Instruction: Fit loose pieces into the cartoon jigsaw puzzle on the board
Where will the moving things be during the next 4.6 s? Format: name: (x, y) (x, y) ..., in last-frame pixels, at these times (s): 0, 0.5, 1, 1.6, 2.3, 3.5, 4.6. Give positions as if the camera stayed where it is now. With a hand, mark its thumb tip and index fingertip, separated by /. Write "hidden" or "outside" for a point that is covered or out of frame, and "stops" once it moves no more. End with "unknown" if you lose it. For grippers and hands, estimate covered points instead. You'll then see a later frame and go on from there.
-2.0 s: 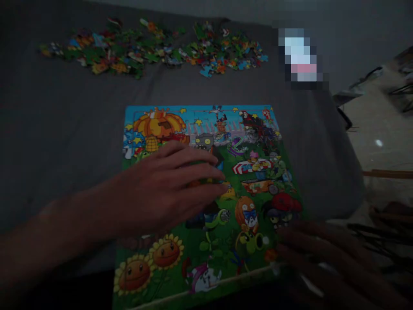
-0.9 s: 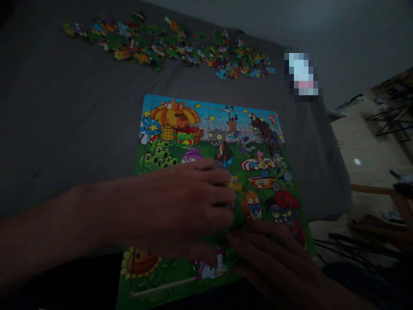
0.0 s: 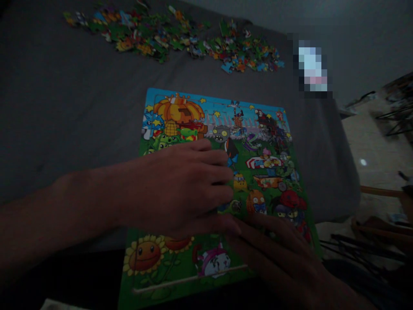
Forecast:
light blue puzzle piece: hidden hidden hidden hidden (229, 57) (202, 107) (203, 106)
left hand: (237, 226)/(209, 210) (243, 189)/(210, 186) (236, 167)/(210, 171) (191, 97)/(190, 108) (165, 97)/(185, 93) (171, 118)/(175, 109) (178, 119)/(175, 109)
right hand: (261, 265)/(228, 242) (264, 265)/(229, 242) (279, 266)/(244, 247) (317, 107)/(310, 84) (222, 71)/(216, 60) (204, 131)/(192, 116) (213, 118)/(199, 109)

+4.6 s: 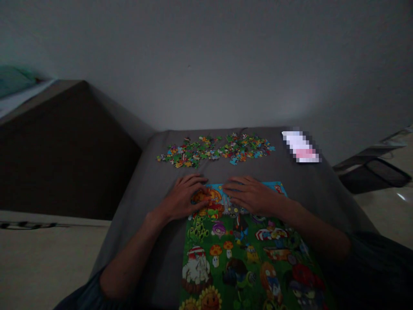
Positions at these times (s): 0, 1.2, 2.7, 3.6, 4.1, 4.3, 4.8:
cartoon jigsaw puzzle board: (239, 248) (239, 248) (239, 248) (239, 248) (239, 248) (239, 248) (237, 237)
light blue puzzle piece: (224, 191) (225, 189) (225, 189) (224, 189) (225, 189) (230, 179) (230, 179)
left hand: (210, 203)/(208, 194) (212, 202)/(208, 196) (212, 204)/(213, 187) (212, 204)/(213, 187) (211, 202)/(213, 186) (204, 196)/(206, 180) (190, 191)/(199, 183)
right hand: (231, 200)/(222, 192) (230, 195)/(222, 190) (231, 193)/(223, 184) (230, 193)/(223, 185) (230, 194)/(222, 185) (241, 183)/(233, 167) (319, 226)/(300, 202)

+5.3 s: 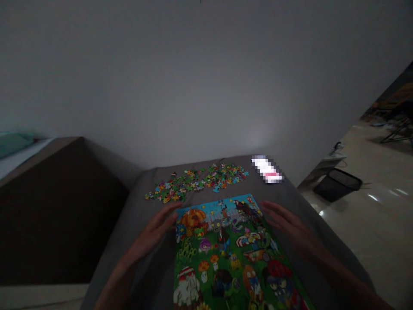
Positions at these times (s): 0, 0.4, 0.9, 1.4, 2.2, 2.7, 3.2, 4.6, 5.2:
left hand: (177, 212)/(182, 205) (190, 201)/(188, 195) (222, 186)/(218, 181) (220, 185)/(217, 180) (196, 191)/(195, 187) (191, 195)/(189, 193) (189, 199)/(193, 196) (178, 198)/(173, 192) (170, 200)/(166, 194)
right hand: (271, 210)/(262, 204) (261, 195)/(256, 193) (263, 192)/(260, 187) (265, 196)/(257, 196) (230, 198)/(228, 193) (230, 200)/(227, 195) (231, 201)/(226, 196) (235, 206)/(227, 202) (237, 204)/(229, 202)

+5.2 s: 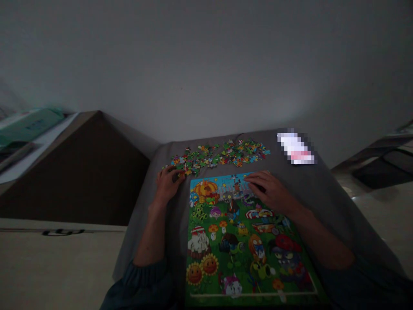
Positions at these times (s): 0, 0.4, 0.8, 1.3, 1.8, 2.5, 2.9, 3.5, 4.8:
orange and green puzzle piece: (183, 172) (190, 175) (195, 178) (202, 187) (196, 232) (200, 228) (202, 229) (202, 242) (205, 264)
left hand: (183, 174)/(179, 168) (191, 176)/(191, 173) (195, 174)/(196, 175) (199, 187)/(200, 184) (192, 233)/(195, 229) (195, 230)/(195, 224) (196, 230)/(199, 224) (199, 242)/(201, 238) (200, 265)/(203, 260)
right hand: (250, 185)/(241, 182) (252, 183)/(243, 181) (259, 175)/(252, 173) (259, 176)/(253, 175) (264, 180)/(258, 179) (271, 176)/(265, 175) (271, 178)/(265, 177) (268, 182)/(262, 181) (267, 184)/(261, 183)

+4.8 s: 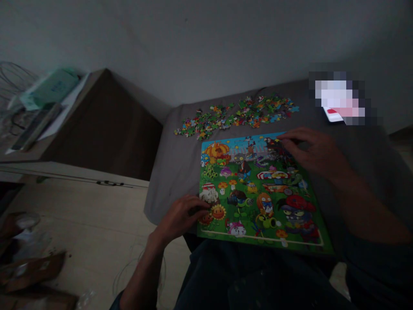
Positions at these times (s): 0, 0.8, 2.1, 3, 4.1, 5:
yellow-orange puzzle piece: hidden hidden (198, 135) (250, 152) (252, 155) (213, 158)
left hand: (207, 211)/(210, 208) (204, 211)/(204, 190) (204, 137)/(200, 131) (245, 155)/(250, 154) (205, 139)/(204, 135) (194, 132)/(195, 129)
right hand: (284, 142)/(277, 141) (282, 143)/(276, 143) (282, 139)/(274, 141) (254, 162)/(247, 147) (256, 154)/(258, 154) (217, 160)/(216, 160)

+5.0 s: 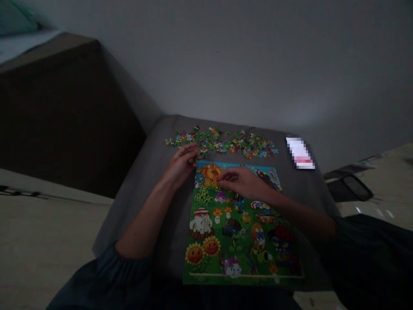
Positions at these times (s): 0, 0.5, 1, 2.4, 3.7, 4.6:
yellow-orange puzzle piece: (216, 181) (209, 181) (209, 181) (210, 179) (213, 175) (226, 188)
left hand: (198, 148)/(198, 146) (200, 150)/(202, 152) (202, 152)/(204, 153) (209, 179)/(213, 172) (215, 178)/(220, 162) (216, 165)/(216, 160)
right hand: (220, 184)/(219, 184) (213, 181)/(211, 183) (213, 180)/(212, 182) (220, 192)/(214, 187) (218, 185)/(212, 169) (232, 197)/(225, 192)

